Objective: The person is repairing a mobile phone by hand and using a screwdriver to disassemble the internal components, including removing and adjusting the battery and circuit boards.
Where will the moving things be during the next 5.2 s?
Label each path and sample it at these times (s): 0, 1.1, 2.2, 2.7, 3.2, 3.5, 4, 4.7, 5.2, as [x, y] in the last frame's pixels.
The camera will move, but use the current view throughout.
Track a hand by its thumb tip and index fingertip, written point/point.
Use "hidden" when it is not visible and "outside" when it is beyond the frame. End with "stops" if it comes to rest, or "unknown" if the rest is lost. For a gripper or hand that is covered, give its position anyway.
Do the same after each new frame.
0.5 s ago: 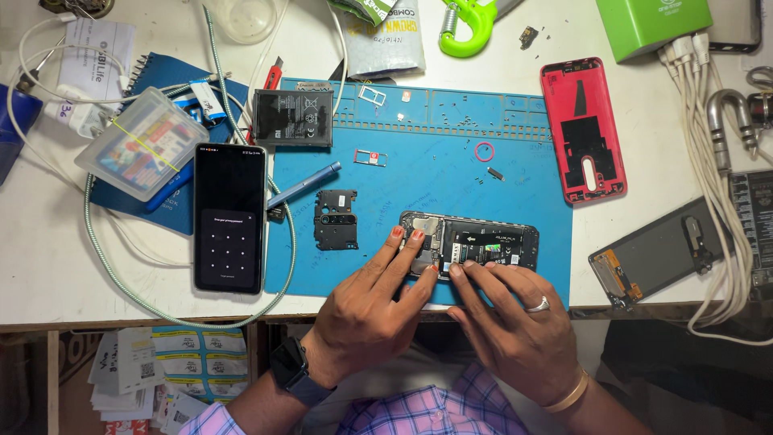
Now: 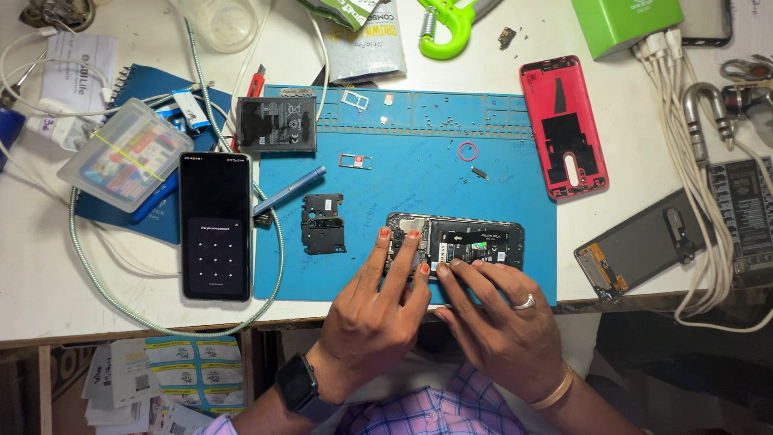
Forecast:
opened smartphone body: [455, 247] [453, 249] [512, 302] [512, 311] [508, 307] [498, 308] [476, 316] [468, 314] [466, 314]
phone main circuit board: [409, 240] [410, 236] [535, 253] [529, 272] [520, 265] [508, 266] [484, 277] [476, 280] [468, 276]
left hand: [414, 282]/[416, 266] [395, 290]/[399, 257] [480, 312]/[467, 276] [472, 319]/[489, 292] [471, 314]/[478, 278] [440, 301]/[460, 270] [462, 287]/[474, 260] [450, 277]/[467, 257] [441, 282]/[447, 250]
right hand: [438, 311]/[441, 269] [468, 290]/[469, 194] [504, 295]/[489, 241] [481, 303]/[471, 263] [480, 295]/[469, 260] [466, 301]/[460, 269] [451, 315]/[449, 286] [443, 313]/[441, 276] [444, 306]/[443, 269]

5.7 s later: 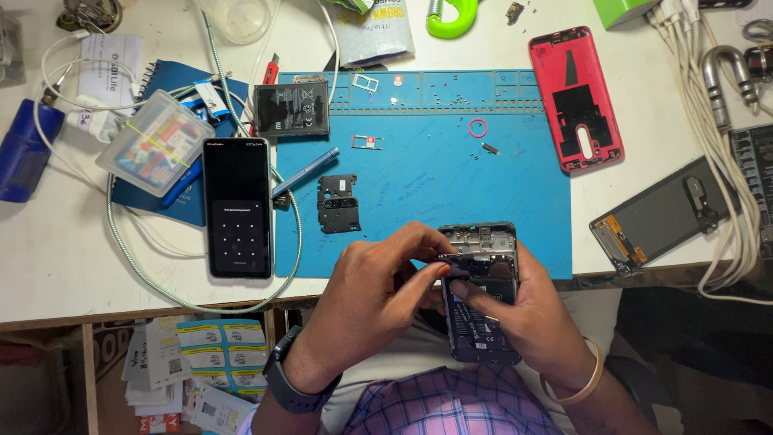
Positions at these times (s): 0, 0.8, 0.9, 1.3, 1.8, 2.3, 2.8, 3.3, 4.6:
opened smartphone body: [481, 294] [483, 291] [484, 290] [485, 287] [486, 286] [484, 286] [487, 282] [491, 279] [509, 283]
phone main circuit board: [478, 267] [480, 269] [481, 268] [484, 253] [487, 257] [487, 257] [479, 253] [492, 241] [510, 257]
left hand: [443, 267]/[446, 254] [438, 269]/[456, 253] [442, 266]/[456, 253] [446, 268]/[461, 238] [454, 269]/[460, 216] [448, 265]/[445, 234] [445, 273]/[425, 225] [470, 272]/[452, 256] [480, 282]/[475, 259]
right hand: [457, 286]/[459, 248] [460, 284]/[465, 244] [461, 284]/[465, 245] [462, 280]/[464, 242] [464, 278]/[468, 235] [465, 281]/[490, 208] [476, 270]/[469, 246] [498, 252]/[480, 241] [513, 268]/[499, 254]

